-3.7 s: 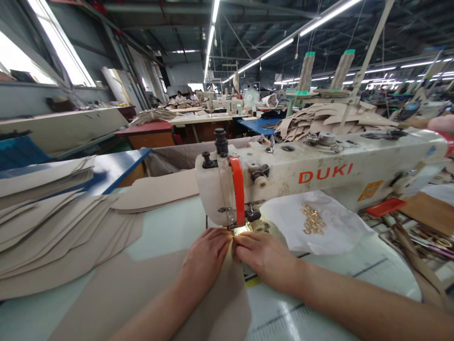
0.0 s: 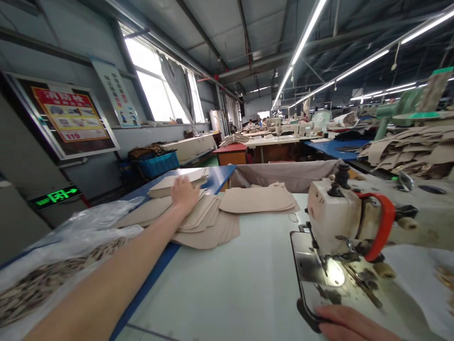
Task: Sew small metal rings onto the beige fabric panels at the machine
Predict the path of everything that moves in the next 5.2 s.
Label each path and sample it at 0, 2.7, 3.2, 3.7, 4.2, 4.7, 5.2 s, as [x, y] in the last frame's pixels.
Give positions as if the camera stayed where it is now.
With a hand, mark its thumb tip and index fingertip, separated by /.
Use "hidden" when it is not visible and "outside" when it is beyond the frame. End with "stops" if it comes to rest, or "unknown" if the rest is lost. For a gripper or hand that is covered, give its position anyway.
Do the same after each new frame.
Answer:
beige fabric panel: [160, 208] [231, 305] [275, 303] [281, 299] [282, 304] [278, 310] [235, 305]
small gold metal ring: hidden hidden hidden hidden hidden [431, 282] [345, 299]

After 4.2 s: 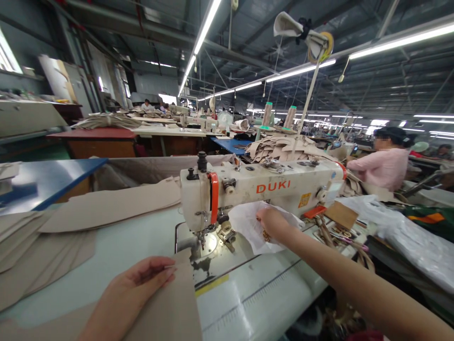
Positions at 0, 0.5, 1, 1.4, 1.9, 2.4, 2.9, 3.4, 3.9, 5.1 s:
beige fabric panel: [156, 317] [148, 328] outside stops
small beige fabric tab: hidden hidden [174, 281] [179, 278] [183, 280] [178, 284] [175, 279] [181, 283] [182, 275] [186, 282]
small gold metal ring: hidden [252, 229] [201, 271] [189, 274] [189, 272] [183, 282] [182, 278] [178, 284] [177, 277] [181, 285]
left hand: [176, 270]/[173, 269] [179, 273]/[174, 280] [178, 282]/[174, 286] [169, 286]/[172, 297] [173, 289]/[175, 301] [182, 281]/[181, 283] [183, 276]/[180, 278] [180, 287]/[178, 286] [182, 280]/[171, 284] [179, 283]/[175, 286]
right hand: [256, 222]/[259, 223] [249, 231]/[248, 227] [202, 273]/[204, 268] [199, 272]/[182, 269] [196, 273]/[184, 270] [185, 282]/[189, 277] [178, 280]/[185, 276] [180, 299]/[186, 286] [191, 279]/[191, 280] [198, 283]/[195, 289]

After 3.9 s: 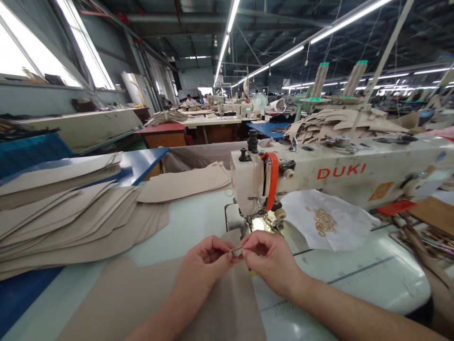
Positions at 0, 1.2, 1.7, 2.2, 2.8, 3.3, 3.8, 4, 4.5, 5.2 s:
beige fabric panel: [163, 301] [163, 301] [165, 307] [163, 310] [165, 311] [168, 303] [169, 304] [168, 304] [163, 311] [188, 276]
left hand: [238, 256]/[228, 257] [234, 257]/[231, 259] [228, 268]/[231, 243] [238, 254]/[243, 260] [239, 253]/[244, 260] [241, 253]/[245, 259] [244, 252]/[246, 256] [244, 252]/[246, 258] [241, 257]/[248, 258] [251, 231]/[255, 233]
right hand: [245, 256]/[245, 257] [250, 260]/[248, 265] [248, 254]/[247, 259] [244, 252]/[248, 254] [265, 293]/[257, 288] [248, 292]/[250, 292] [248, 290]/[249, 291] [248, 284]/[249, 283] [248, 278]/[248, 276] [256, 250]/[256, 247]

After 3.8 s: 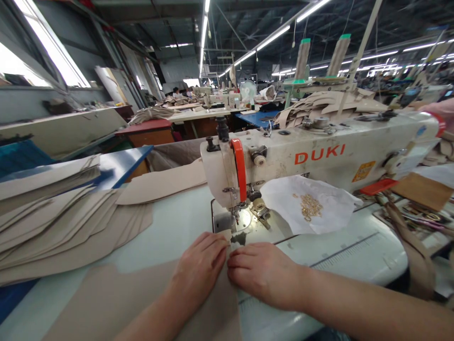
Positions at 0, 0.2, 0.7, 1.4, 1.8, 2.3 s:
beige fabric panel: [152, 305] [151, 306] [144, 316] [174, 272] [176, 267] [177, 268]
left hand: [226, 247]/[230, 250] [227, 247]/[230, 251] [223, 252]/[232, 251] [235, 225]/[240, 225] [234, 222]/[238, 224] [234, 221]/[238, 222]
right hand: [233, 283]/[235, 283] [232, 277]/[234, 276] [233, 270]/[233, 269] [242, 242]/[243, 240] stops

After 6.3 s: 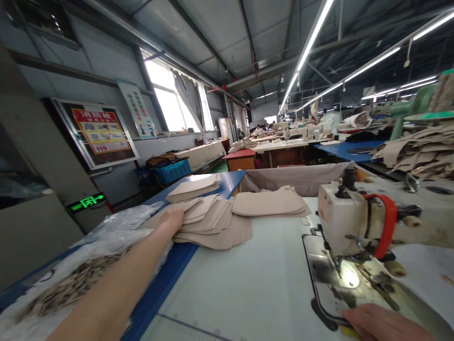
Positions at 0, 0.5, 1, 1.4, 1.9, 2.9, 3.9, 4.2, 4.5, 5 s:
beige fabric panel: [174, 211] [177, 209] [184, 215] [191, 248] [248, 317] [266, 337] [268, 340] [258, 340] [287, 308] [302, 302]
left hand: [193, 210]/[189, 208] [179, 216]/[186, 215] [189, 226]/[190, 232] [225, 286]/[242, 269] outside [108, 259]/[113, 257] [101, 262]/[102, 268] [168, 250]/[174, 246] [308, 290]/[309, 293] [323, 276]/[319, 272]

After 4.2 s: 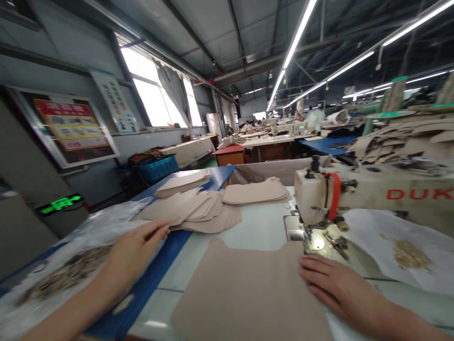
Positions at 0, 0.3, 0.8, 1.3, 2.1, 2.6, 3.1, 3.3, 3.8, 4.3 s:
beige fabric panel: [245, 294] [267, 268] [279, 266] [279, 268] [246, 267] stops
small beige fabric tab: hidden [263, 250] hidden hidden [298, 242] [297, 242] [298, 245] [293, 240] [296, 246] [296, 255]
small gold metal ring: hidden hidden hidden hidden [320, 245] [304, 243] [302, 246] [296, 241] [301, 246] [294, 256]
left hand: [166, 231]/[170, 229] [283, 250]/[284, 254] [296, 242]/[294, 242] [295, 241]/[295, 241] [298, 246]/[299, 248] [294, 241]/[292, 241] [297, 242]/[293, 245] [294, 240]/[290, 243] [301, 246]/[297, 246] [294, 260]/[293, 258]
right hand: [310, 287]/[296, 275] [324, 297]/[311, 279] [376, 227]/[380, 229] [384, 226]/[379, 229] [320, 250]/[319, 246] [305, 242]/[304, 242] [297, 245]/[299, 244] [301, 243]/[298, 242] [300, 242]/[303, 246] [301, 264]/[302, 261]

